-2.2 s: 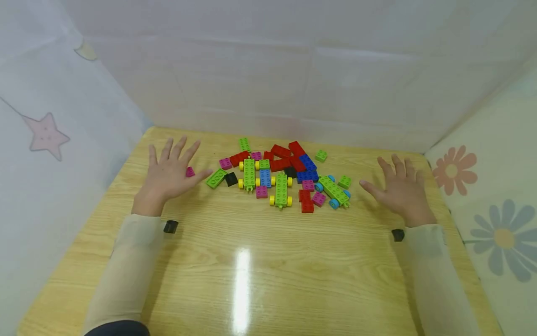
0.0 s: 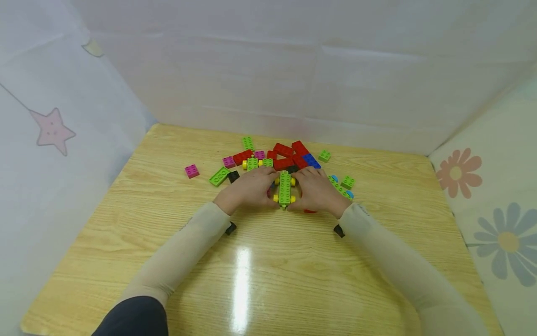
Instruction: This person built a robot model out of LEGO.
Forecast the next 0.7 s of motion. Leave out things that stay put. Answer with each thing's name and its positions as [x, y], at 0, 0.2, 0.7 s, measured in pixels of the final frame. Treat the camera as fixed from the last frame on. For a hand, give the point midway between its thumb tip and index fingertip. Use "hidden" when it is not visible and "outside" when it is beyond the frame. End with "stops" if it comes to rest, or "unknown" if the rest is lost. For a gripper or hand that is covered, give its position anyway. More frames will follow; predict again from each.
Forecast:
green wheeled car base with yellow wheels: [284, 189] [284, 188] [275, 183]
left hand: [273, 190] [272, 189] [262, 185]
right hand: [281, 192] [281, 191] [272, 185]

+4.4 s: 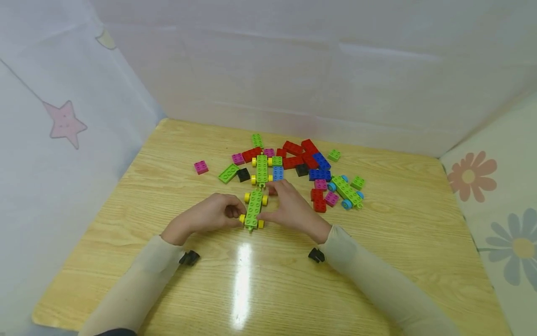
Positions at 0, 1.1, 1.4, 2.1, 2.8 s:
right hand: [255, 201] [251, 185] [248, 180] [244, 168] [230, 155]

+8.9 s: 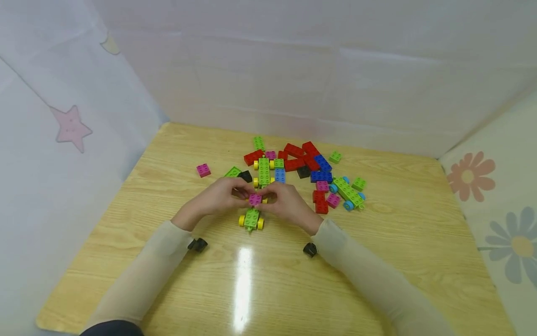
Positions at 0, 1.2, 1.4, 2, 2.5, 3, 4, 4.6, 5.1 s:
right hand: [249, 202] [273, 176] [273, 176] [274, 176] [271, 176] [272, 177] [272, 177] [274, 177] [281, 177]

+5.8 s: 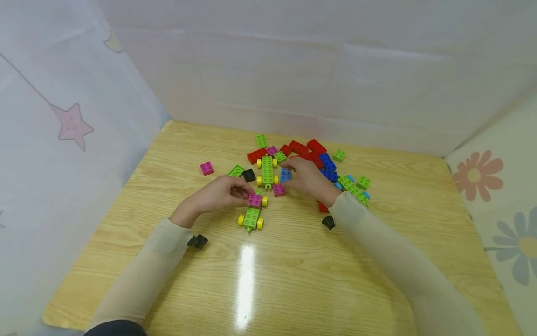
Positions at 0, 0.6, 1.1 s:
right hand: [273, 175] [271, 163] [256, 140]

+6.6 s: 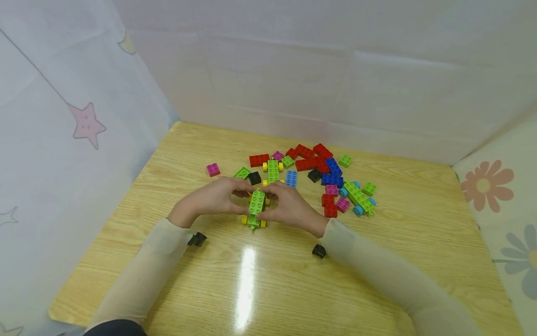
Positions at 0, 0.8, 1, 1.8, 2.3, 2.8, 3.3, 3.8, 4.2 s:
right hand: [250, 204] [250, 204] [251, 203] [251, 203] [252, 202] [254, 200] [273, 200] [303, 196] [321, 195]

